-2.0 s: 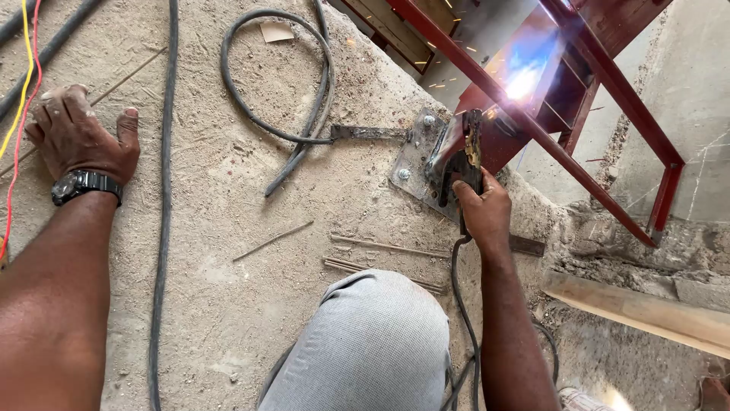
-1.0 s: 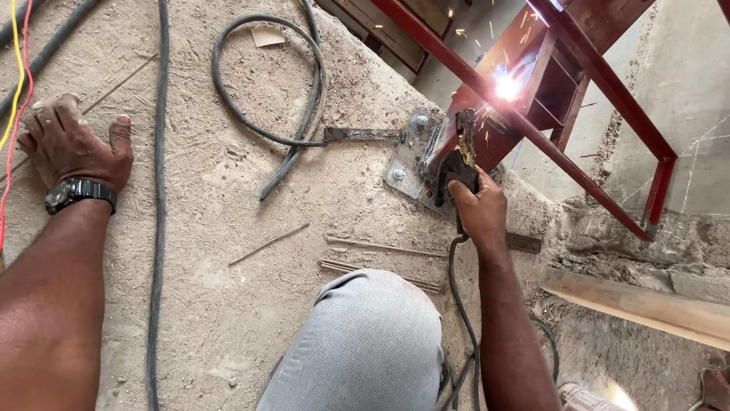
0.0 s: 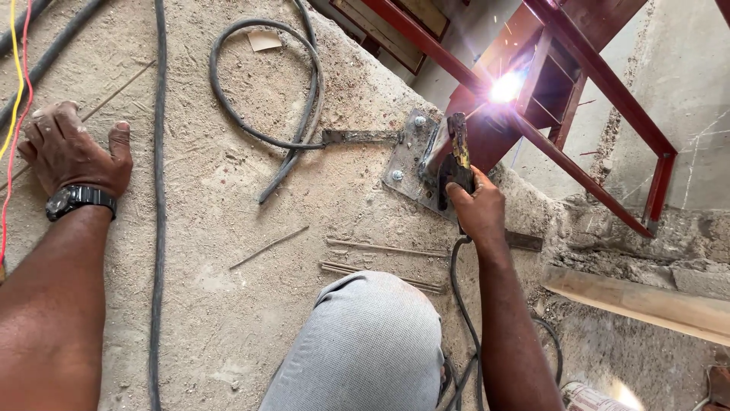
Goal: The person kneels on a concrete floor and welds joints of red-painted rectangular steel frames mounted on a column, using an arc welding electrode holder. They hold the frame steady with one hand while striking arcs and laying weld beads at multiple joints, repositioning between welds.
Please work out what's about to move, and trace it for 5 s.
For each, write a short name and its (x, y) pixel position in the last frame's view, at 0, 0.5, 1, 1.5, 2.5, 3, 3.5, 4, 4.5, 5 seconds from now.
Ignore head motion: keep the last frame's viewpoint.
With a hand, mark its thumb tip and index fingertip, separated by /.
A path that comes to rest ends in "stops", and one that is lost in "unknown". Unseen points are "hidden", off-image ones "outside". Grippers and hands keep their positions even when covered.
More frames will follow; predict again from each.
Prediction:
left hand: (115, 136)/(69, 118) (120, 133)/(72, 116) (119, 130)/(68, 113) (120, 128)/(68, 112) (113, 125)/(62, 104) (115, 126)/(67, 109) (121, 130)/(68, 108) (123, 130)/(72, 109) stops
right hand: (452, 186)/(467, 167) (453, 186)/(466, 169) (454, 187)/(470, 168) (457, 190)/(475, 170) (457, 192)/(477, 170) (464, 195)/(476, 170) stops

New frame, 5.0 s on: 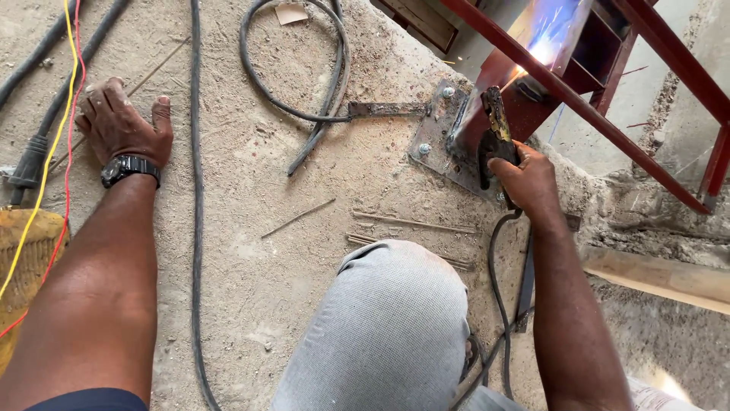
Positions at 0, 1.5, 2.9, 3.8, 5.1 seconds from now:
black electrode holder with cable: (500, 143) (503, 139) (502, 138) (505, 139) outside
left hand: (162, 105)/(115, 86) (165, 105)/(119, 85) (162, 104)/(118, 84) (163, 102)/(117, 82) (160, 87)/(129, 67)
right hand: (494, 165)/(502, 148) (495, 156)/(495, 153) (496, 155)/(495, 147) (499, 153)/(496, 147) outside

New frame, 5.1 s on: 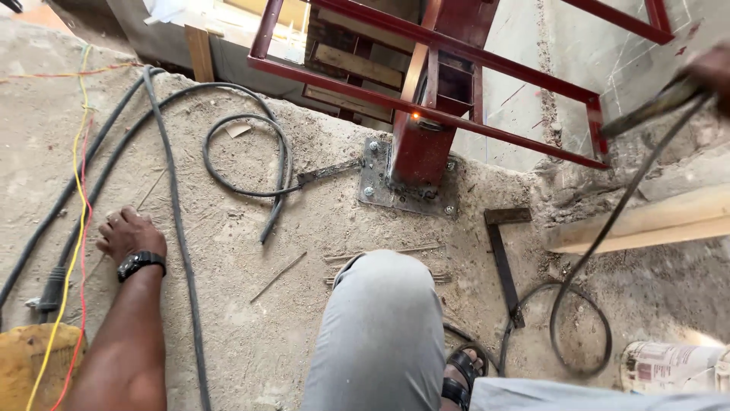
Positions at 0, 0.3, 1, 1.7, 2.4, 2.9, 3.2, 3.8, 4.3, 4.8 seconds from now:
black electrode holder with cable: (667, 97) (612, 74) (490, 24) (473, 42) (480, 9) outside (471, 1) stops
thin welding rod: (132, 215) (169, 253) (290, 67) outside (310, 22) (314, 52) (321, 52) stops
left hand: (149, 217)/(125, 210) (199, 221)/(172, 207) (269, 80)/(257, 77) (328, 2)/outside (291, 30)/(277, 30) (293, 57)/(288, 57) (298, 56)/(295, 52) (301, 57)/(298, 53) (302, 54)/(300, 49) (305, 52)/(301, 49)

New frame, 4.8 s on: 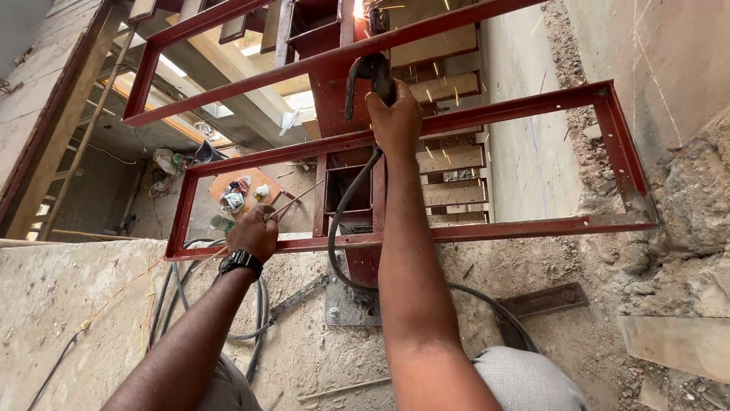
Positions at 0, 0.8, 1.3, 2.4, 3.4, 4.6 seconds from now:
right hand: (372, 93)/(381, 83) (373, 97)/(382, 89) (374, 98)/(382, 91) (373, 102)/(375, 97) (372, 105)/(373, 102) (369, 106)/(370, 108)

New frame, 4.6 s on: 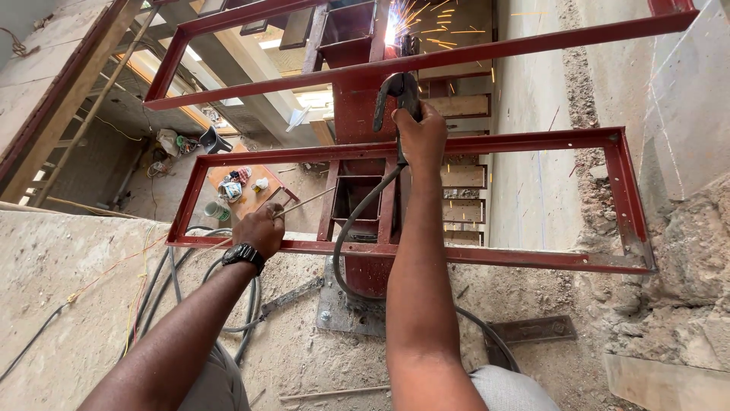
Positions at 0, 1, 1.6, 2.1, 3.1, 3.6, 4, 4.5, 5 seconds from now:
thin welding rod: (285, 211) (283, 211) (282, 207) (285, 207) (292, 190) stops
left hand: (277, 214)/(280, 210) (275, 213)/(275, 211) (275, 209)/(276, 206) (277, 210)/(279, 206) (285, 192)/(287, 188) stops

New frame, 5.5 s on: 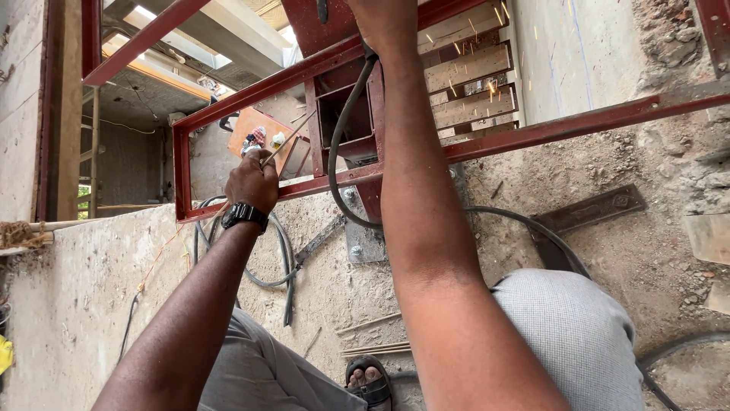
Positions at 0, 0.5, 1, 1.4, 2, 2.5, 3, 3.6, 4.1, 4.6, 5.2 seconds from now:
black electrode holder with cable: (352, 7) (355, 9) (355, 8) (352, 8) (350, 9) (351, 7) (353, 3) outside outside stops

